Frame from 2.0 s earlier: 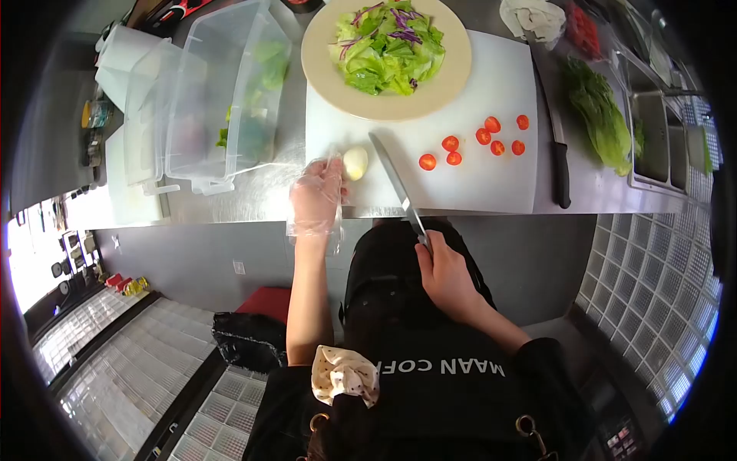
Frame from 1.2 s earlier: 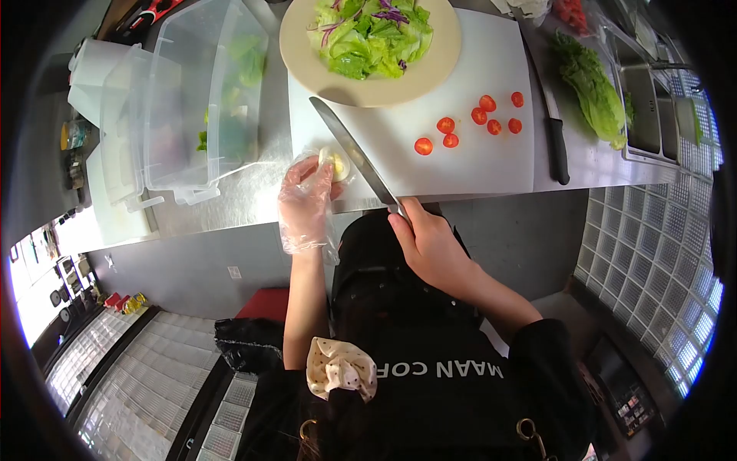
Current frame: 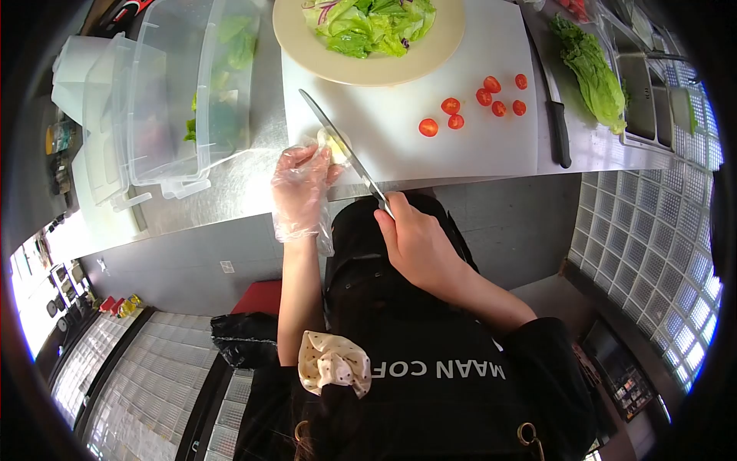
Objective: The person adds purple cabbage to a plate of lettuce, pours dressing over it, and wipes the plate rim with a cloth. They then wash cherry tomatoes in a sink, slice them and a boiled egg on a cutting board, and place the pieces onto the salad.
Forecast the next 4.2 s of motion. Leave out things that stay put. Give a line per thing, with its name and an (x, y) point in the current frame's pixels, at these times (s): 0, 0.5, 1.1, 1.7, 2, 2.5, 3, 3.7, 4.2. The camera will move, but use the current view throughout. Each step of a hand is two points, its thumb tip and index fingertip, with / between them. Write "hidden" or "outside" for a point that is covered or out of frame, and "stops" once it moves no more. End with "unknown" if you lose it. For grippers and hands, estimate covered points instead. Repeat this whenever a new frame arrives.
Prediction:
steel-handled chef's knife: (356, 165) (349, 161) (347, 163) (346, 158) (360, 158) (350, 166) (343, 174) (351, 176) (351, 174)
boiled egg piece: (333, 146) (330, 144) (329, 144) (328, 145) (318, 151) (321, 151) (325, 153) stops
left hand: (326, 151)/(314, 152) (321, 151)/(314, 151) (323, 156)/(316, 152) (326, 155)/(315, 148) (309, 155)/(298, 146) (309, 156)/(303, 149) (319, 161)/(313, 156) (321, 158)/(314, 154) (323, 157)/(315, 152)
right hand: (379, 219)/(394, 216) (370, 216)/(386, 211) (365, 214)/(381, 210) (366, 203)/(379, 196) (384, 198)/(393, 188) (374, 216)/(386, 205) (369, 226)/(386, 218) (374, 225)/(390, 219) (373, 224)/(385, 213)

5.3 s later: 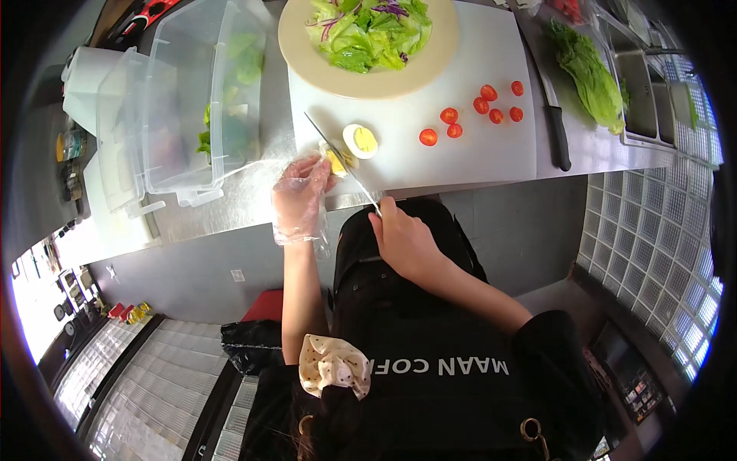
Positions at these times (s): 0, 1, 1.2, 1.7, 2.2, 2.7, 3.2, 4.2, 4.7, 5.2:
steel-handled chef's knife: (352, 176) (382, 165) (382, 164) (381, 166) (377, 165) (420, 136) (508, 52) (487, 28) stops
boiled egg piece: (334, 163) (334, 159) (334, 158) (332, 161) (333, 163) (331, 164) (326, 166) (321, 159) (306, 151) (326, 1)
left hand: (325, 160)/(319, 159) (329, 163)/(322, 160) (329, 162)/(322, 159) (325, 164)/(320, 162) (326, 166)/(312, 156) (347, 174)/(320, 133) (338, 174)/(305, 147) (325, 154)/(315, 161) (316, 144)/(305, 148) (334, 6)/(314, 0)
right hand: (373, 218)/(388, 214) (404, 216)/(419, 212) (407, 215)/(416, 206) (400, 213)/(415, 214) (399, 209)/(413, 209) (441, 200)/(449, 186) (518, 81)/(526, 68) (519, 9)/outside (535, 12)/(528, 3) (554, 19)/(549, 9)

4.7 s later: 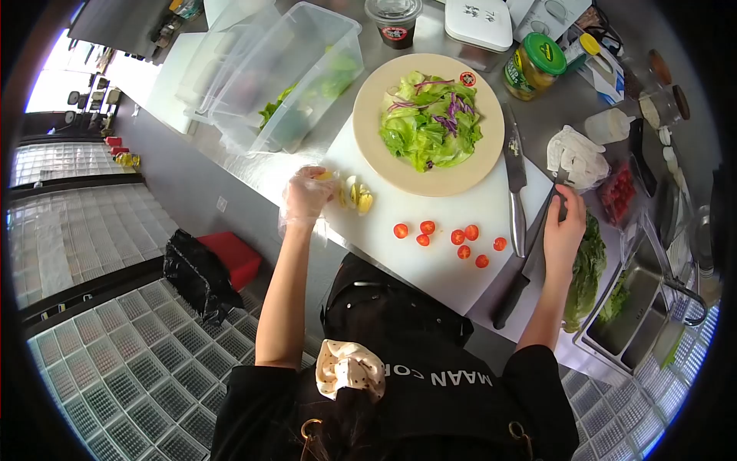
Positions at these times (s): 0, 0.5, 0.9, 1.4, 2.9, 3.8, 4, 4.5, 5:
boiled egg piece: (322, 176) (391, 100) (472, 74) (466, 85) hidden hidden hidden hidden (463, 85)
left hand: (331, 178)/(324, 173) (388, 111)/(386, 93) (472, 80)/(475, 72) (461, 86)/(468, 77) (566, 295)/(569, 294) (558, 372)/(560, 372) (561, 366)/(564, 365) (352, 141)/(366, 114) (307, 204)/(309, 183)
right hand: (559, 198)/(561, 188) (568, 214)/(572, 204) (562, 258)/(569, 249) (539, 260)/(546, 254) (385, 316)/(394, 309) (414, 351)/(417, 344) (415, 352)/(420, 346) (397, 342)/(407, 333) (375, 314)/(386, 305)

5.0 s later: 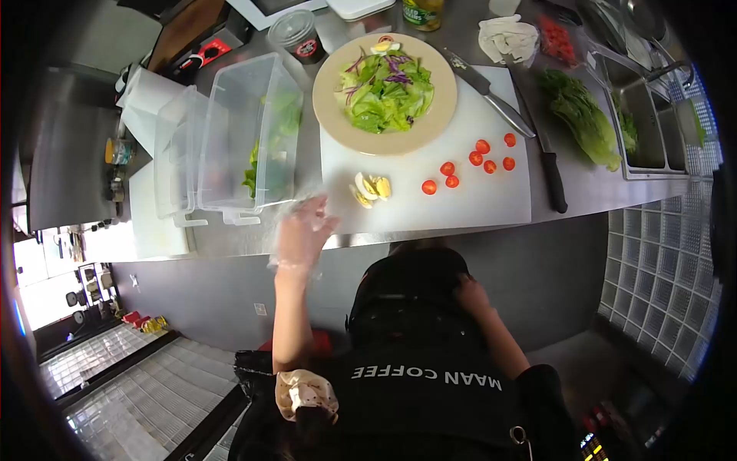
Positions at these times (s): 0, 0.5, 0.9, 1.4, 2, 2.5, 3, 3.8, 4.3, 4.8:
boiled egg piece: (359, 197) (361, 198) (354, 208) (374, 149) (391, 130) stops
boiled egg piece: (366, 187) (366, 187) (366, 187) (366, 187) (366, 187) (366, 187) (366, 187) (349, 172) (333, 82) (330, 94)
left hand: (332, 218)/(322, 201) (375, 204)/(346, 171) (367, 208)/(348, 186) (389, 149)/(367, 131) (403, 124)/(376, 121) (398, 138)/(388, 126) (374, 201)/(347, 171) (353, 177)/(348, 171) (332, 84)/(325, 95) (330, 93)/(331, 98)
right hand: (456, 289)/(460, 275) (460, 282)/(462, 271) (465, 278)/(464, 269) (471, 273)/(470, 264) (475, 257)/(473, 249) (479, 254)/(477, 239) (477, 254)/(473, 243) (451, 257)/(453, 247) (453, 258)/(456, 252) (457, 260)/(459, 255)

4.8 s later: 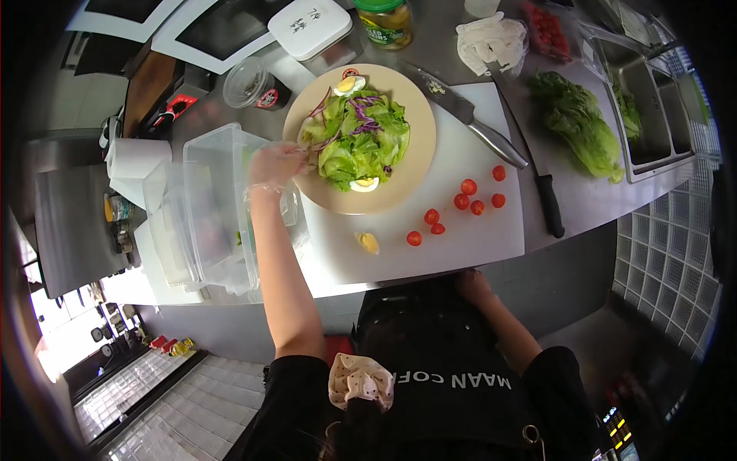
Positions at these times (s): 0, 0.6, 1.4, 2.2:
boiled egg piece: (302, 151) (307, 135) stops
left hand: (300, 152)/(303, 154) (283, 157)/(283, 145) (376, 244)/(368, 226) (419, 126)/(416, 116)
right hand: (457, 282)/(459, 274) (462, 284)/(463, 271) (471, 281)/(472, 273) (477, 280)/(478, 270)

